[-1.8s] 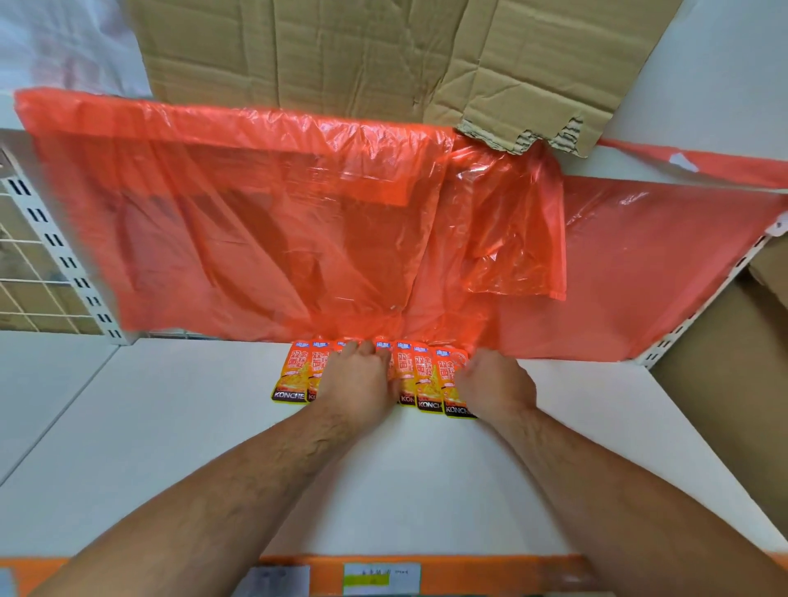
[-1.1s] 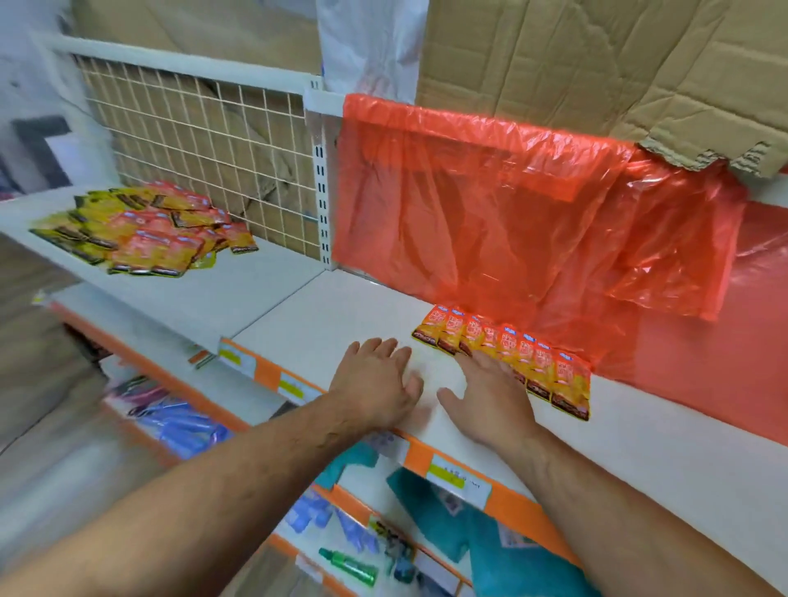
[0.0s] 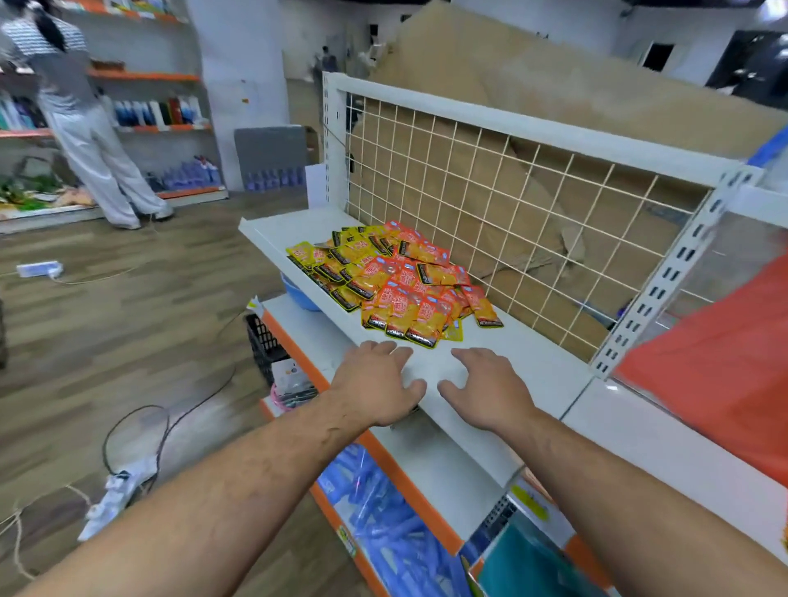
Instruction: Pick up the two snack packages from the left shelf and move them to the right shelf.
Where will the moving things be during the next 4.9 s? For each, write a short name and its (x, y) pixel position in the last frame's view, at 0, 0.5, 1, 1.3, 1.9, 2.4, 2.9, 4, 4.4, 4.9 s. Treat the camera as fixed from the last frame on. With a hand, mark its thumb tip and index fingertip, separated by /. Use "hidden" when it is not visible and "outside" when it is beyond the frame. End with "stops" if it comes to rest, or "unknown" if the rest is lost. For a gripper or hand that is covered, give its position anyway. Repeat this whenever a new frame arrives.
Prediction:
red-orange snack packet: (403, 313) (399, 303) (397, 302) (414, 322) (477, 359) (679, 523) outside outside outside outside
red-orange snack packet: (428, 320) (425, 317) (426, 321) (443, 333) (522, 390) (751, 574) outside outside outside outside
left hand: (422, 376)/(409, 343) (408, 321)/(391, 311) (404, 321)/(387, 304) (400, 332)/(387, 304) (459, 356)/(455, 356) (652, 522)/(658, 514) outside outside outside outside
right hand: (440, 380)/(453, 347) (415, 317)/(443, 311) (416, 321)/(450, 312) (440, 333)/(462, 325) (509, 398)/(521, 394) (729, 579)/outside outside outside outside outside

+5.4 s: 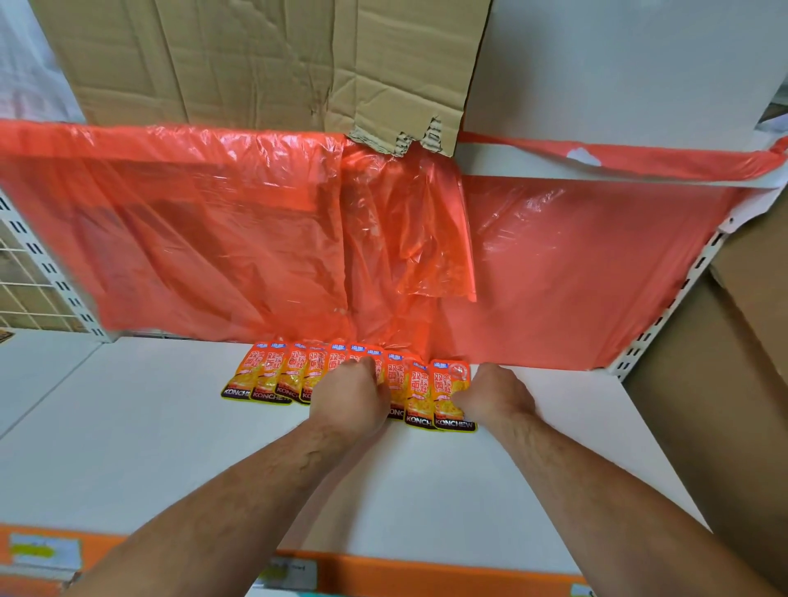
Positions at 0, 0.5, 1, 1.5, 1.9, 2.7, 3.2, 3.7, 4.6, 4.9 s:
red-orange snack packet: outside outside outside outside outside outside outside outside (42, 466) (223, 453)
red-orange snack packet: outside outside outside outside outside outside outside outside (20, 484) (221, 478)
left hand: (379, 376)/(368, 377) (368, 400)/(351, 367) (173, 472)/(154, 434) outside outside outside outside outside outside (188, 482)/(152, 495)
right hand: (462, 397)/(472, 390) (387, 410)/(387, 371) (208, 475)/(211, 417) outside outside outside outside outside (62, 483)/(57, 487) (247, 465)/(263, 487)

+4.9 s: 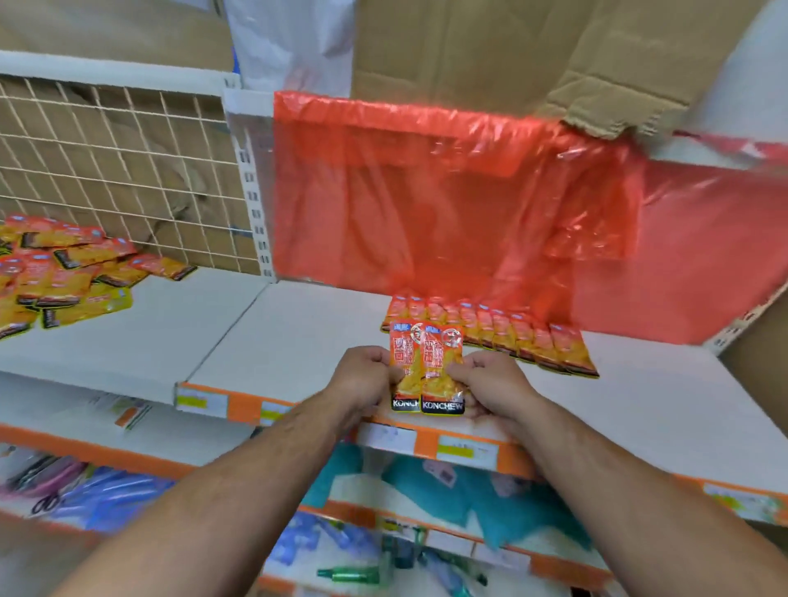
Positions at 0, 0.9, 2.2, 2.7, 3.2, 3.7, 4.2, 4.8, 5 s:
red-orange snack packet: (406, 366) (568, 352) (589, 349) (580, 348) stops
red-orange snack packet: (442, 369) (610, 363) (625, 355) (614, 348) (608, 351) stops
left hand: (401, 376)/(392, 375) (557, 355)/(550, 353) (579, 332)/(566, 326) (570, 329)/(551, 322) (570, 336)/(552, 322) (542, 354)/(529, 328) (476, 387)/(451, 358) (233, 415)/(213, 389) (130, 403)/(112, 378)
right hand: (449, 367)/(470, 380) (616, 373)/(618, 369) (629, 357)/(637, 358) (622, 347)/(633, 351) (616, 343)/(624, 349) (566, 365)/(571, 335) (501, 393)/(498, 350) (267, 409)/(265, 366) (164, 394)/(169, 354)

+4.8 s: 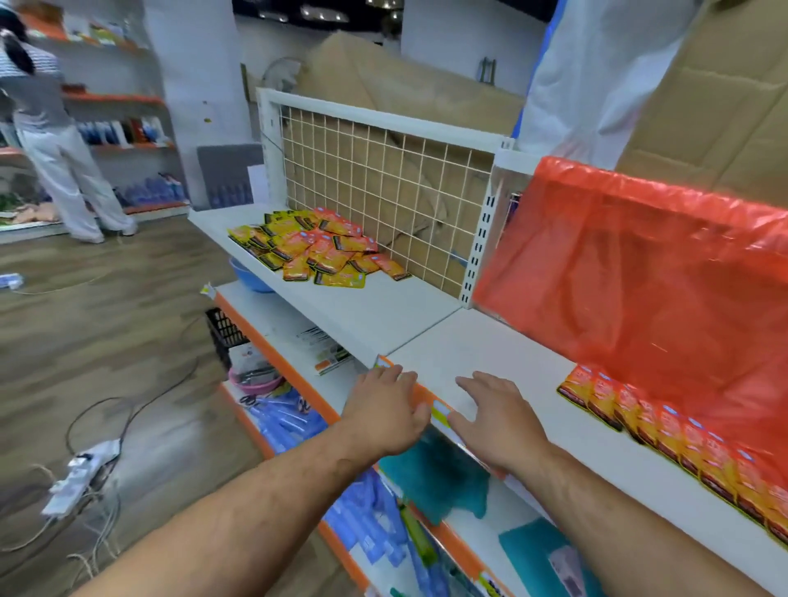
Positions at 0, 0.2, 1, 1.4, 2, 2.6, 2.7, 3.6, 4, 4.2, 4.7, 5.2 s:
red-orange snack packet: hidden hidden (293, 233) (298, 228) (310, 226) (306, 244) (315, 253) (502, 425) (674, 526) (766, 546) outside outside
red-orange snack packet: hidden hidden (313, 238) (321, 238) (327, 248) (326, 253) (334, 261) (536, 453) (730, 584) outside outside outside
left hand: (421, 398)/(409, 371) (358, 354)/(351, 333) (304, 263)/(299, 262) (320, 247)/(313, 239) (313, 239)/(312, 234) (310, 253)/(303, 243) (323, 258)/(320, 251) (505, 422)/(504, 415) (675, 517)/(672, 505) (752, 529)/(738, 514) outside outside
right hand: (447, 407)/(454, 372) (380, 358)/(389, 332) (321, 263)/(333, 264) (322, 254)/(348, 254) (325, 255)/(337, 250) (335, 266)/(340, 258) (343, 275)/(348, 268) (542, 460)/(562, 481) (746, 594)/outside outside outside outside

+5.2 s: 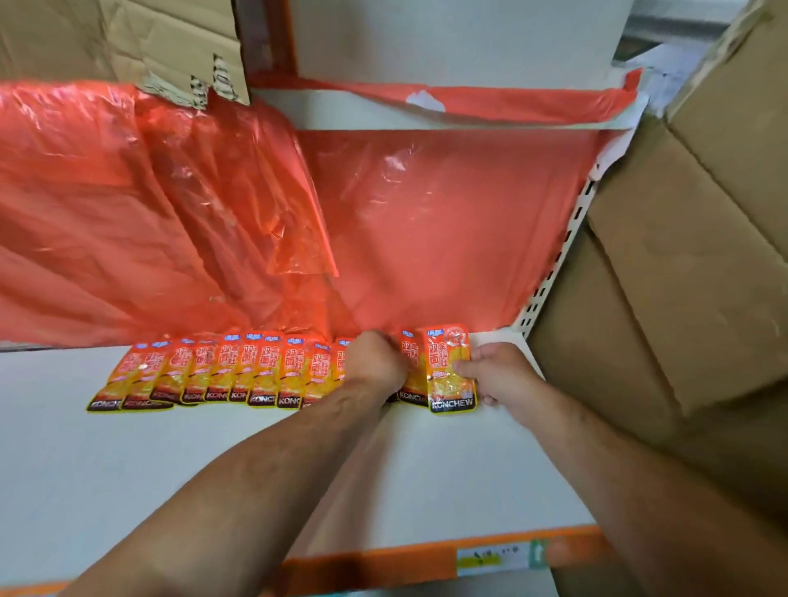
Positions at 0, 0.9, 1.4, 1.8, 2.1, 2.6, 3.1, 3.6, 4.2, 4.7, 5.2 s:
red-orange snack packet: (449, 368) (439, 363) (436, 362) (431, 363) (439, 362) stops
left hand: (406, 359)/(398, 359) (392, 348)/(387, 346) (365, 348)/(358, 348) (366, 354)/(355, 345) (324, 377)/(310, 362) (99, 496)/(78, 481) outside outside outside outside outside
right hand: (454, 367)/(466, 369) (442, 361)/(452, 360) (442, 362)/(452, 362) (432, 348)/(439, 345) (354, 381)/(355, 348) (146, 481)/(156, 418) outside outside outside outside outside

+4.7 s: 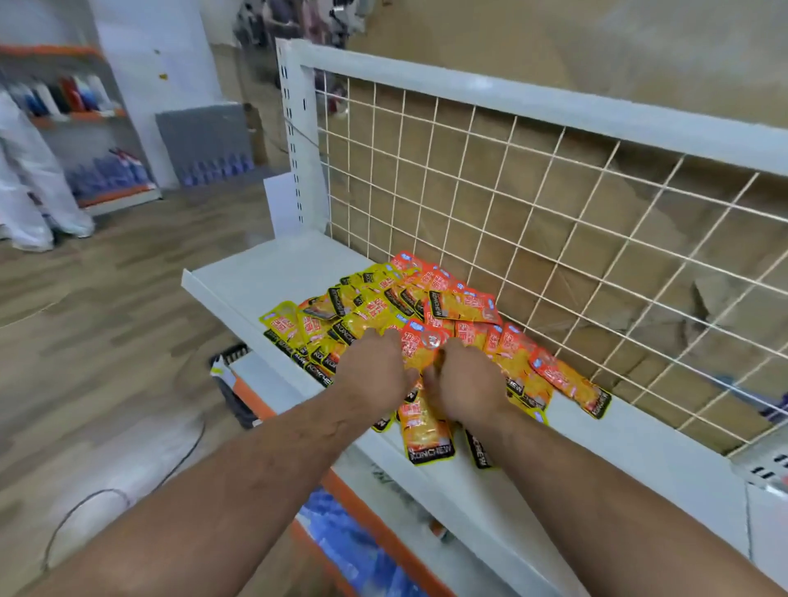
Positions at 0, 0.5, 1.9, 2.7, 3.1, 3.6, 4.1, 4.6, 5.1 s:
red-orange snack packet: (396, 345) (391, 325) (531, 397) outside hidden hidden hidden hidden hidden
red-orange snack packet: (424, 347) (419, 342) (579, 416) hidden hidden hidden hidden hidden hidden
left hand: (418, 368)/(391, 343) (395, 343)/(371, 317) (521, 400)/(511, 402) outside outside outside unknown
right hand: (427, 364)/(444, 356) (418, 344)/(433, 341) (582, 434)/(594, 439) unknown

